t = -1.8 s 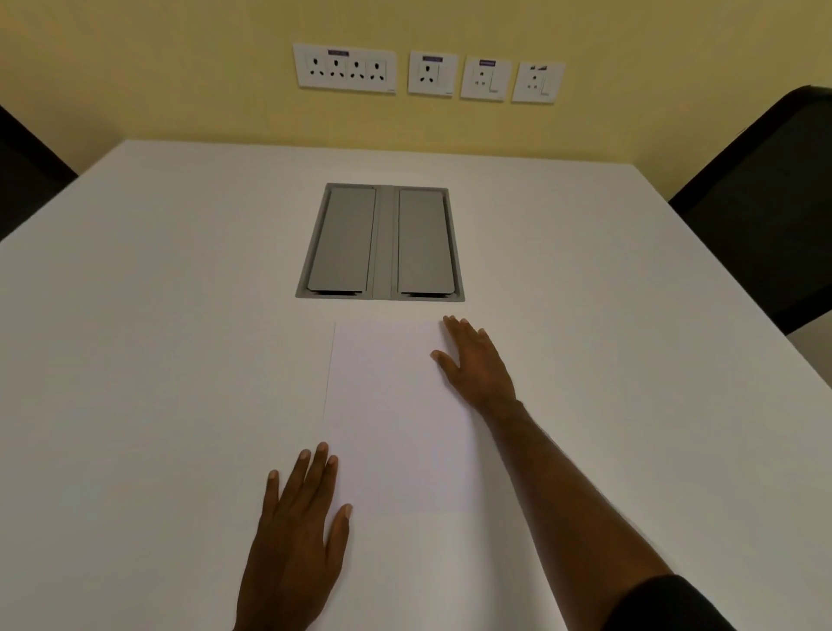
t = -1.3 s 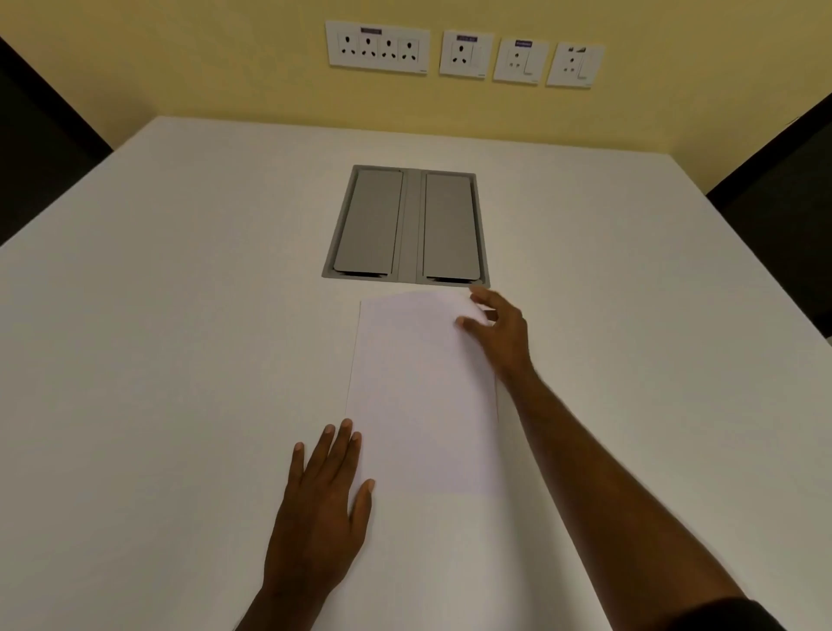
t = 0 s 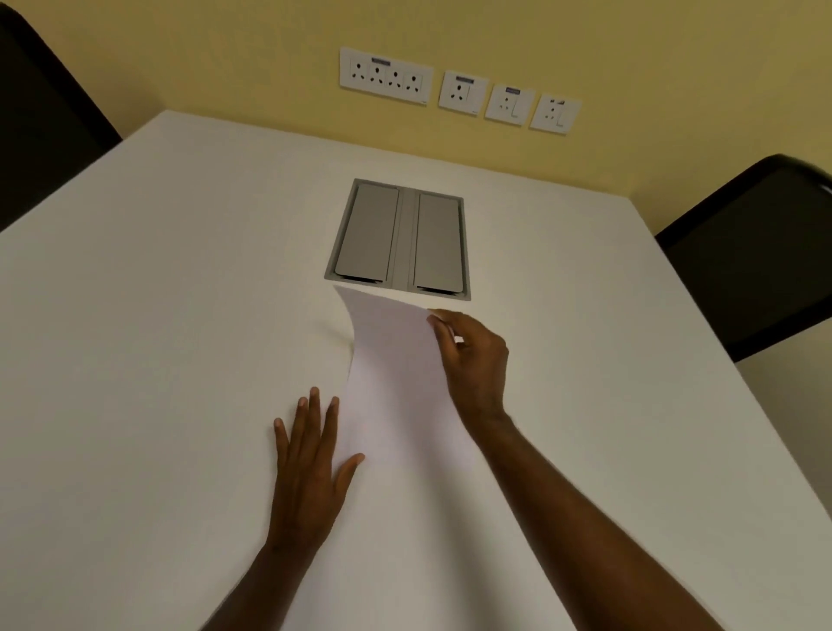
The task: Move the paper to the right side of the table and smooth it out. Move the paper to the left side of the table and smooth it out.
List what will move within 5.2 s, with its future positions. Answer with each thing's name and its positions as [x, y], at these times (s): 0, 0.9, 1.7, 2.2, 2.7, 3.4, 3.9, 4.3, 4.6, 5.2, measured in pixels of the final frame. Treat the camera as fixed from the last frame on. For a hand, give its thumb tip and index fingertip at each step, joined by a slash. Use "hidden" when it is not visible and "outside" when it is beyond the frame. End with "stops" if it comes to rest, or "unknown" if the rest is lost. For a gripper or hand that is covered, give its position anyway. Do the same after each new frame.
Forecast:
white paper sheet: [404, 380] outside outside outside outside outside hidden hidden hidden hidden
left hand: [362, 451]/[331, 401] [484, 405]/[479, 416] outside outside outside [432, 560]/[388, 483] [369, 426]/[339, 382] [360, 419]/[347, 384] stops
right hand: [437, 319]/[435, 310] outside outside outside outside [594, 570]/[605, 507] [458, 379]/[462, 355] [440, 342]/[457, 314] [439, 343]/[449, 314] [447, 346]/[449, 345]

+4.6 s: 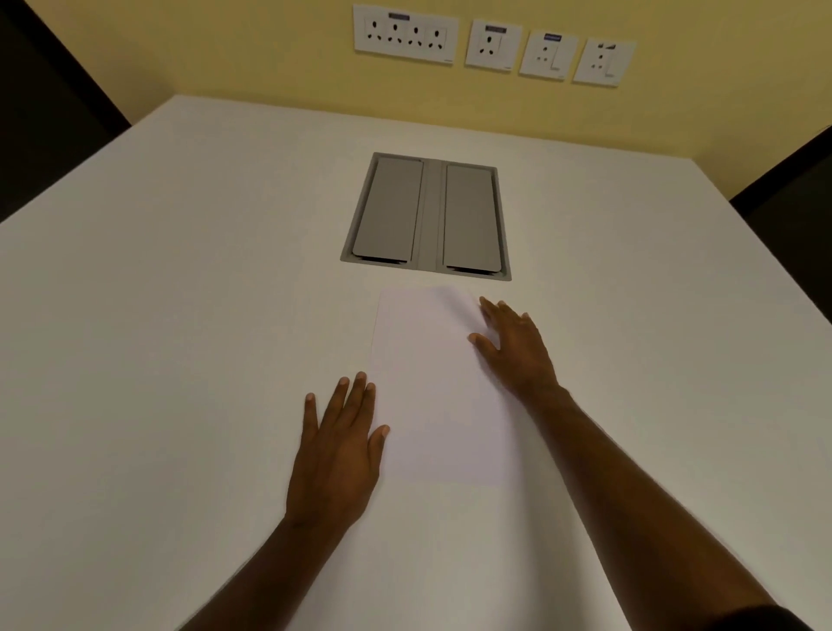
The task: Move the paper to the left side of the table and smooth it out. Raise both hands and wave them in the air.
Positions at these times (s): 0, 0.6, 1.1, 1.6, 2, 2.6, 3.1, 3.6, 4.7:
white paper sheet: [442, 383] [440, 382] [330, 333] outside outside outside outside outside outside
left hand: [381, 425]/[368, 384] [378, 420]/[363, 379] [239, 417]/[245, 404] outside outside outside outside outside unknown
right hand: [473, 334]/[484, 299] [485, 336]/[487, 335] [424, 280]/[431, 260] [129, 593]/outside outside outside outside outside unknown

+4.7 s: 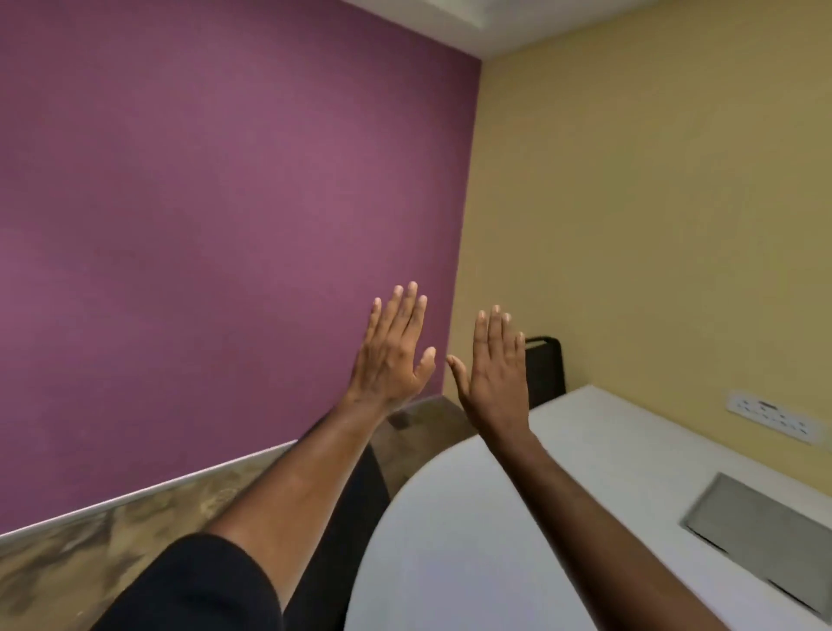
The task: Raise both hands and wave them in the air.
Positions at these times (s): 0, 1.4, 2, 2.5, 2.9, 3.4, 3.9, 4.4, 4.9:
left hand: [429, 348]/[419, 297] [115, 215]/[99, 178] [278, 211]/[271, 186] [378, 217]/[377, 196] [454, 228]/[459, 209] [573, 248]/[589, 229] [653, 298]/[683, 280] [691, 384]/[727, 376] [707, 489]/[748, 500]
right hand: [453, 354]/[488, 314] [170, 226]/[195, 197] [307, 218]/[325, 197] [403, 228]/[418, 210] [469, 232]/[486, 216] [588, 262]/[610, 244] [652, 323]/[679, 308] [677, 401]/[708, 398] [719, 517]/[759, 537]

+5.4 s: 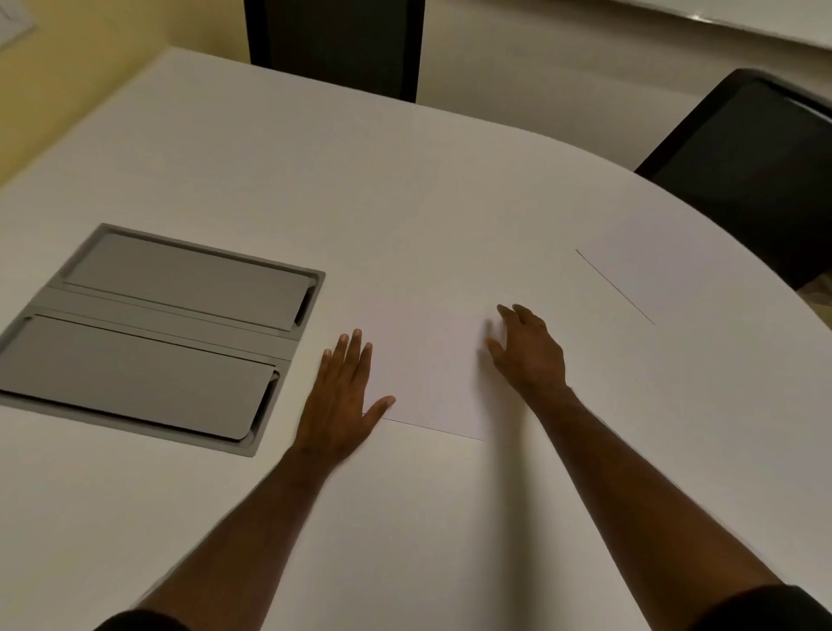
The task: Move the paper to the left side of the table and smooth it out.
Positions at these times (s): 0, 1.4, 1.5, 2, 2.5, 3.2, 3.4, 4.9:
white paper sheet: [429, 368] [431, 364] [435, 363] [426, 364] [412, 368] [429, 367] [431, 365] [329, 321]
left hand: [389, 394]/[365, 343] [392, 394]/[365, 347] [392, 395]/[366, 347] [393, 395]/[365, 346] [392, 396]/[364, 348] [392, 396]/[364, 347] [392, 395]/[364, 347] [175, 305]/[214, 325]
right hand: [491, 339]/[504, 307] [494, 323]/[502, 334] [493, 319]/[500, 328] [477, 330]/[489, 334] [455, 373]/[469, 373] [501, 313]/[503, 319] [511, 313]/[507, 321] [459, 407]/[464, 397]

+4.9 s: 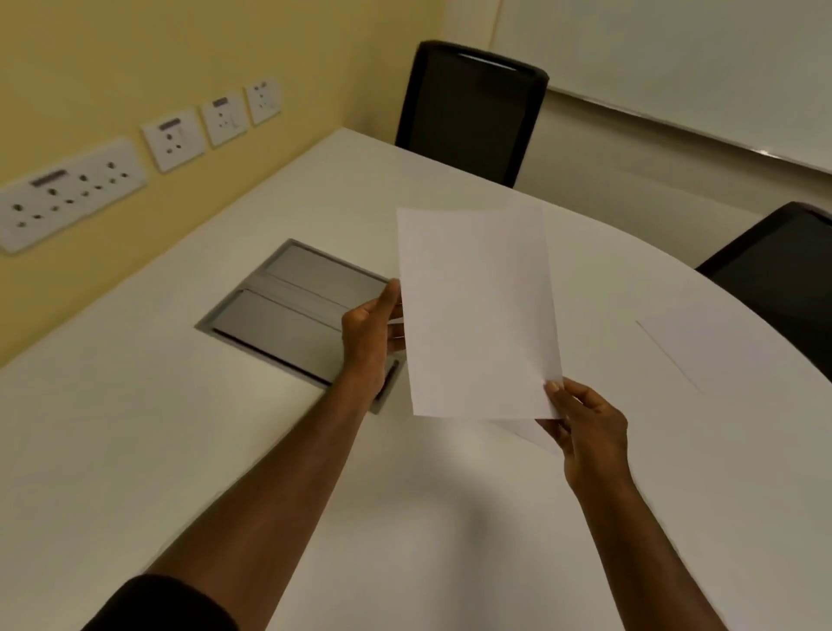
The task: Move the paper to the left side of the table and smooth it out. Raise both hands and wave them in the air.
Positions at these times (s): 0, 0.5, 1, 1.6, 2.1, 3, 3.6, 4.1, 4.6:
white paper sheet: [478, 314] [294, 427] [166, 561] [131, 602] [147, 599] [147, 599] hidden hidden hidden
left hand: [401, 286]/[410, 304] [233, 385]/[213, 409] [95, 514]/[89, 506] [147, 619]/[107, 540] [134, 600]/[103, 546] [66, 529]/[44, 474] unknown
right hand: [549, 386]/[552, 381] [372, 454]/[367, 456] outside [193, 593]/[205, 610] [180, 600]/[206, 521] [133, 507]/[169, 421] unknown

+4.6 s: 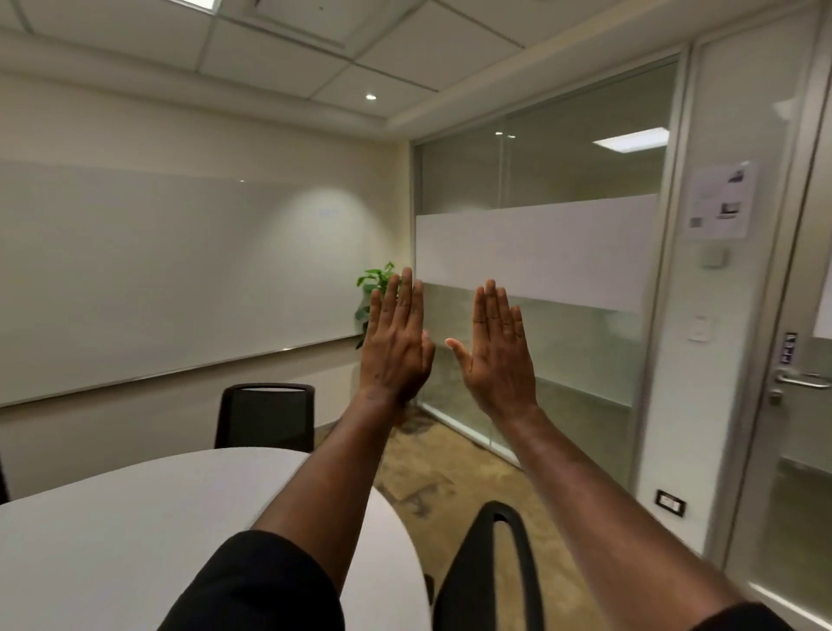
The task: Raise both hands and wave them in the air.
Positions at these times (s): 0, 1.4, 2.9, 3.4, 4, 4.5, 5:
left hand: [424, 332]/[413, 285] [535, 302]/[525, 272] [383, 276]/[378, 259] [320, 272]/[312, 258] [236, 280]/[227, 266] [138, 285]/[122, 271] [43, 303]/[26, 287]
right hand: [452, 339]/[487, 294] [566, 297]/[583, 267] [404, 267]/[407, 253] [337, 266]/[339, 253] [247, 273]/[244, 261] [153, 280]/[146, 266] [52, 294]/[36, 279]

